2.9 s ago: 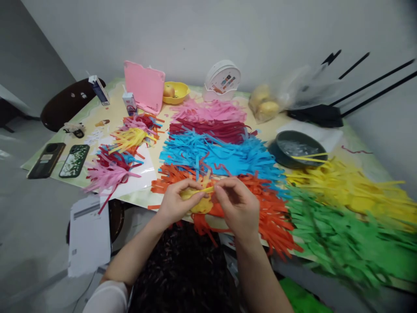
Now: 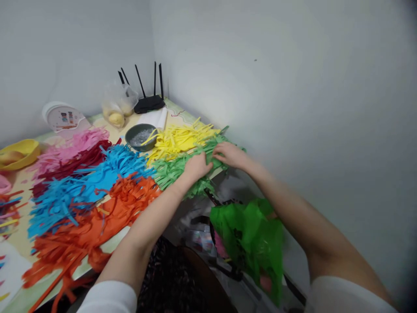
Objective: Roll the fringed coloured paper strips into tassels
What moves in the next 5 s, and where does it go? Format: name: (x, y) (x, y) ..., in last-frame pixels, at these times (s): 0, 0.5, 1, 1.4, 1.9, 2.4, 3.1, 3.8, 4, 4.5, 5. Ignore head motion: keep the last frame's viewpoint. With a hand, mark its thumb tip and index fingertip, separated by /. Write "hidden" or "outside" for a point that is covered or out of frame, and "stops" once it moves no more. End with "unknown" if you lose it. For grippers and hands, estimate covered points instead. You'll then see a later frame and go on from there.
green fringed paper strip: (207, 158) (196, 157) (62, 167) (23, 240) (48, 249) (39, 255) (51, 254) (42, 255) (50, 251) (52, 253) (46, 257)
left hand: (211, 163)/(205, 159) (184, 145)/(186, 145) (33, 179)/(32, 181) (28, 262)/(31, 259) (25, 266)/(36, 254) (5, 292)/(21, 274) (32, 270)/(37, 275) (17, 278)/(30, 274) (35, 264)/(30, 267) (31, 268)/(35, 265) (23, 274)/(33, 276)
right hand: (213, 156)/(213, 159) (210, 165)/(203, 160) unknown

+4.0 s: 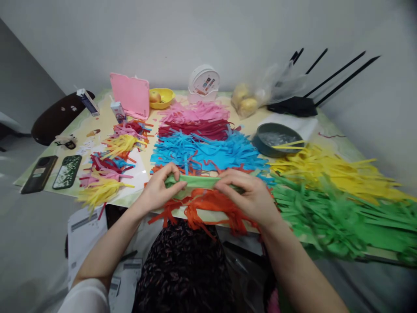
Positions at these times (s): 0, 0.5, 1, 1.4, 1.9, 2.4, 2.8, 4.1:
green fringed paper strip: (200, 182) (201, 184) (200, 184) (200, 186) (202, 187) (202, 199) (200, 189) (193, 174)
left hand: (186, 182)/(179, 181) (188, 183)/(185, 182) (186, 185)/(185, 190) (188, 185)/(186, 187) (186, 190)/(193, 189) (196, 197)/(198, 203) (191, 192)/(203, 190) (188, 156)/(187, 156)
right hand: (216, 184)/(213, 190) (217, 183)/(216, 182) (220, 186)/(216, 190) (213, 187)/(213, 189) (218, 190)/(214, 190) (218, 205)/(205, 206) (200, 195)/(198, 200) unknown

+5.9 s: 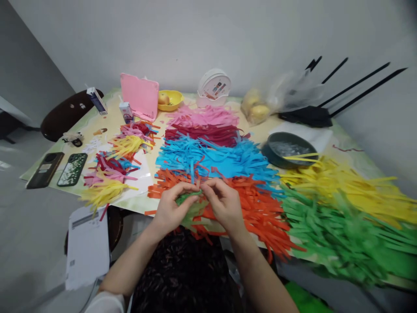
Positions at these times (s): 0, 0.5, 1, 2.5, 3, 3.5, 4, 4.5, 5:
green fringed paper strip: (193, 204) (193, 205) (137, 186) hidden hidden hidden (126, 146) stops
green fringed paper strip: hidden hidden hidden outside outside outside (278, 105) (198, 188) (200, 198)
left hand: (198, 196)/(198, 192) (200, 196)/(198, 192) (130, 163)/(135, 163) (396, 253)/(388, 243) outside/(398, 235) outside (240, 113)/(239, 115) (189, 192)/(193, 194) (192, 196)/(196, 192)
right hand: (201, 185)/(200, 194) (203, 187)/(202, 193) (196, 189)/(191, 186) unknown

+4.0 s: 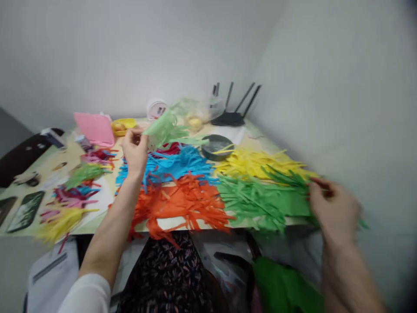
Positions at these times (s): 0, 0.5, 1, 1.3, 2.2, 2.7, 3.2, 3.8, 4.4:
green fringed paper strip: (167, 129) (129, 194) (137, 202) (139, 196) (138, 201) (144, 203) (144, 202) (143, 196) (142, 195)
left hand: (150, 137)/(149, 138) (128, 200)/(130, 200) (134, 203)/(138, 199) (132, 195)/(131, 194) (126, 207)/(132, 203) (134, 203)/(140, 201) (142, 208)/(137, 212) (133, 198)/(139, 193) (133, 200)/(132, 204)
right hand: (296, 178)/(288, 173) (139, 192)/(131, 185) (147, 198)/(139, 195) (155, 188)/(151, 188) (160, 198)/(154, 208) (156, 200)/(152, 198) (152, 203)/(157, 204) (159, 192)/(157, 192) (158, 192)/(160, 200)

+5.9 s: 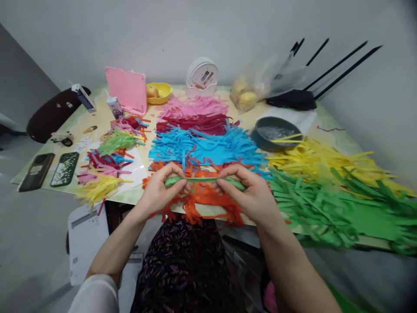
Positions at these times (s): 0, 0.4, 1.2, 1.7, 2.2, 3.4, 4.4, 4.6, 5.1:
green fringed paper strip: (201, 180) (200, 176) (199, 180) (189, 168) (221, 143) (193, 153) (174, 180) (175, 180) (156, 192)
left hand: (189, 181)/(186, 179) (186, 181)/(189, 181) (184, 182)/(193, 185) (180, 170)/(188, 168) (175, 146)/(178, 147) (190, 154)/(190, 156) (187, 174)/(189, 176) (187, 173)/(185, 175) (187, 182)/(185, 177)
right hand: (216, 180)/(215, 180) (214, 179)/(212, 181) (212, 185)/(199, 177) (187, 175)/(184, 175) (237, 130)/(231, 129) (224, 140)/(221, 138) (190, 170)/(189, 175) (190, 172)/(189, 174) (184, 180)/(182, 182)

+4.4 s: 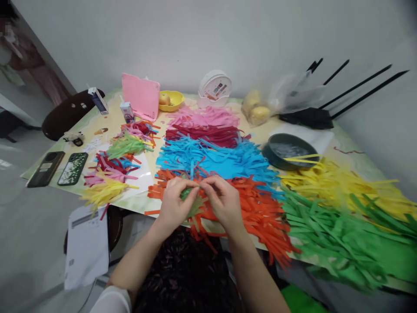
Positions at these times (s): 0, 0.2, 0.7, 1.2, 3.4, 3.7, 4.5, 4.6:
green fringed paper strip: (192, 200) (193, 200) (173, 212) (155, 236) hidden hidden hidden hidden
left hand: (198, 188)/(199, 190) (199, 187)/(195, 188) (197, 196)/(195, 191) (188, 208)/(190, 202) outside outside unknown
right hand: (201, 184)/(200, 189) (201, 187)/(200, 188) (195, 194)/(191, 196) (197, 204)/(196, 207) outside outside unknown

